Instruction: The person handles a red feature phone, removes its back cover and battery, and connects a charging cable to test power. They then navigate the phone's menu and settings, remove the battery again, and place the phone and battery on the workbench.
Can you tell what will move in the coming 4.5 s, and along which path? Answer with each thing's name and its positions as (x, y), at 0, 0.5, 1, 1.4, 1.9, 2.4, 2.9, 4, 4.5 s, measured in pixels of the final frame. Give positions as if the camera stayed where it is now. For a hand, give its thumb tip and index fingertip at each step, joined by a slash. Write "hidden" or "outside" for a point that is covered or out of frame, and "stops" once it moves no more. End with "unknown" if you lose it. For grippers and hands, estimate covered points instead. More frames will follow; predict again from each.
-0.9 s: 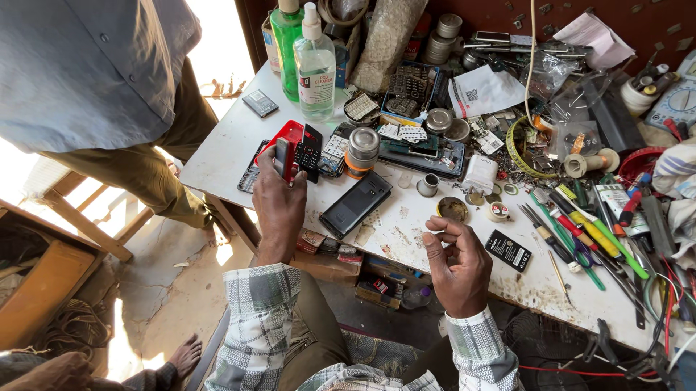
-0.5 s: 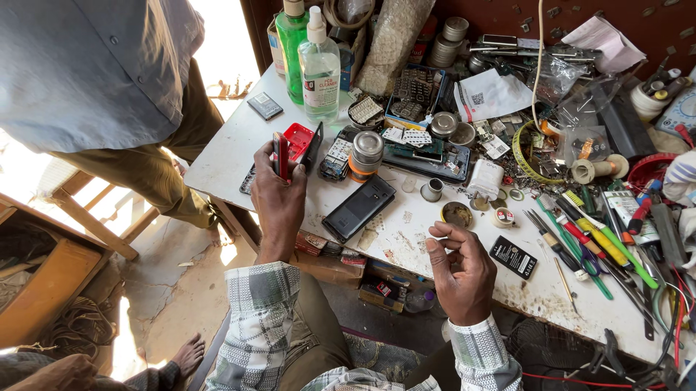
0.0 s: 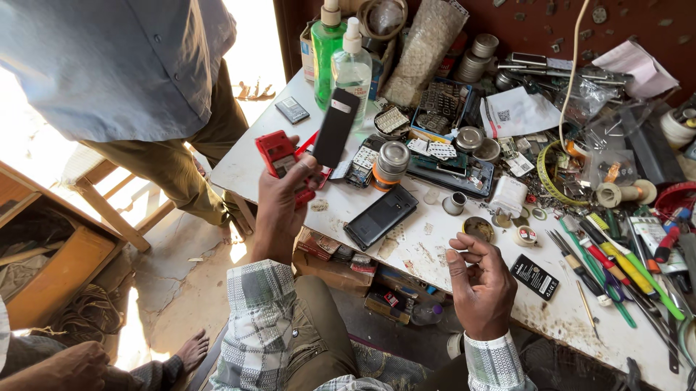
red feature phone: (283, 163) (405, 242) (442, 266) (438, 251) (435, 262) (471, 284) (471, 283) (479, 282) (475, 291)
black phone back cover: (336, 128) (486, 235) (452, 257) (449, 253) (444, 261) (456, 274) (468, 287) (475, 287) (472, 298)
left hand: (311, 161)/(298, 139) (428, 256)/(429, 218) (414, 232)/(472, 229) (411, 241)/(458, 220) (411, 245)/(461, 223) (419, 255)/(453, 238) (425, 258)/(449, 246) (442, 259)/(457, 226) (433, 262)/(451, 259)
right hand: (450, 255)/(462, 238) (473, 252)/(481, 231) (454, 277)/(473, 250) (442, 289)/(460, 256) (440, 306)/(458, 263) (504, 317)/(507, 288) (496, 319)/(506, 291) (489, 319)/(506, 281) (497, 322)/(508, 296)

